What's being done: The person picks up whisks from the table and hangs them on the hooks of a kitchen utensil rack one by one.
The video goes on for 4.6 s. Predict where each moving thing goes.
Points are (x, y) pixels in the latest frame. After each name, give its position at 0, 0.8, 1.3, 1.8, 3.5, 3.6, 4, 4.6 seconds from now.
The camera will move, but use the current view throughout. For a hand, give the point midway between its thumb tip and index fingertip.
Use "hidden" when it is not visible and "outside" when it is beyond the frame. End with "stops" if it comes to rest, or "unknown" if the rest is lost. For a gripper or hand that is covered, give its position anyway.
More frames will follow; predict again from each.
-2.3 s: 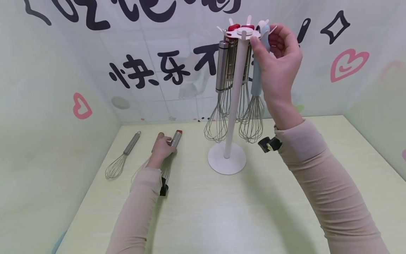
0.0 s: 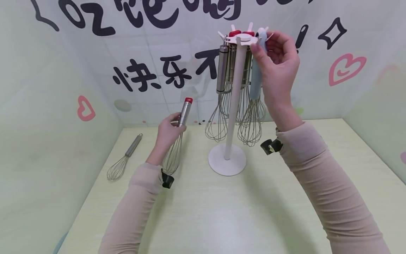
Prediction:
steel whisk with red cap: (180, 131) (186, 112) (191, 104) (198, 97) (204, 91) (203, 90) (203, 93) (214, 95)
left hand: (178, 120) (184, 99) (188, 92) (195, 85) (203, 78) (202, 77) (204, 79) (212, 83)

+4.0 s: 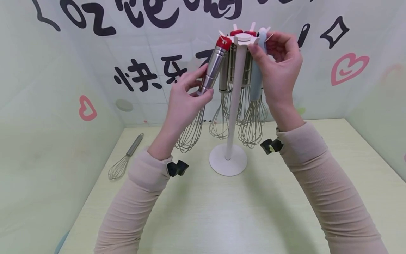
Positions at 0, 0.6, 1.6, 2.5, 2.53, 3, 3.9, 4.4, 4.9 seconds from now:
steel whisk with red cap: (204, 93) (214, 95) (220, 92) stops
left hand: (205, 78) (212, 82) (214, 91) (202, 95) (201, 96) (188, 101) (165, 112) (154, 123) (153, 133)

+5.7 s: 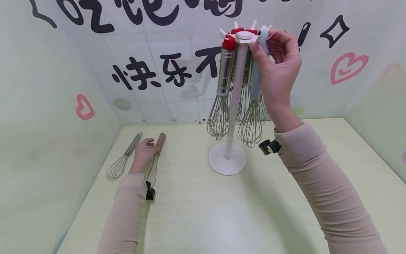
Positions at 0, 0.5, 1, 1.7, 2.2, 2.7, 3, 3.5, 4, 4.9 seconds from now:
brown-handled whisk: (155, 154) (155, 153) (155, 154) (157, 152) (159, 145) (163, 136) (164, 129) (169, 118) (178, 109) (193, 102)
left hand: (151, 144) (153, 146) (152, 147) (154, 144) (156, 136) (160, 125) (162, 116) (166, 104) (177, 94) (190, 86)

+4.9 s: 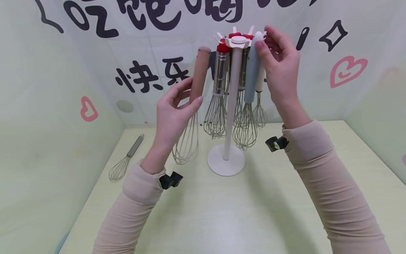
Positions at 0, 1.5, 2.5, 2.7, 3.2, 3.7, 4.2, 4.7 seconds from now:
brown-handled whisk: (194, 102) (196, 96) (201, 90) (202, 90) (202, 88) (201, 86) stops
left hand: (192, 89) (193, 80) (198, 75) (199, 74) (199, 72) stops
right hand: (255, 36) (246, 38) stops

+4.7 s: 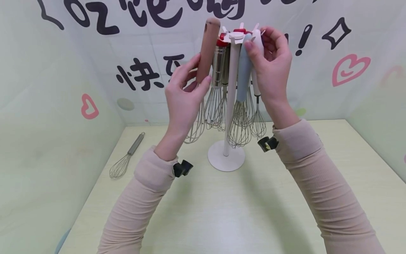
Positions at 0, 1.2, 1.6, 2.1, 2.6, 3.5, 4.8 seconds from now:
left hand: (200, 66) (195, 65) (195, 65) (199, 68) (207, 69) (194, 74) (139, 108)

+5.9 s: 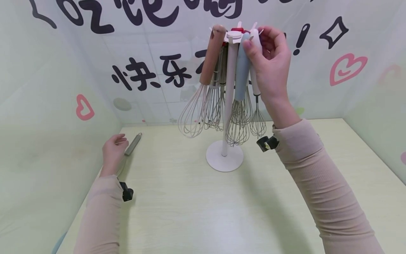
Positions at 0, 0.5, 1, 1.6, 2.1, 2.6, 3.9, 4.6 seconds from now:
small steel whisk: (126, 156) (126, 156) (126, 156) (128, 156) (128, 155) (130, 148) (141, 121) (151, 103)
left hand: (121, 137) (120, 145) (121, 148) (124, 151) (124, 152) (127, 145) (137, 116) (148, 100)

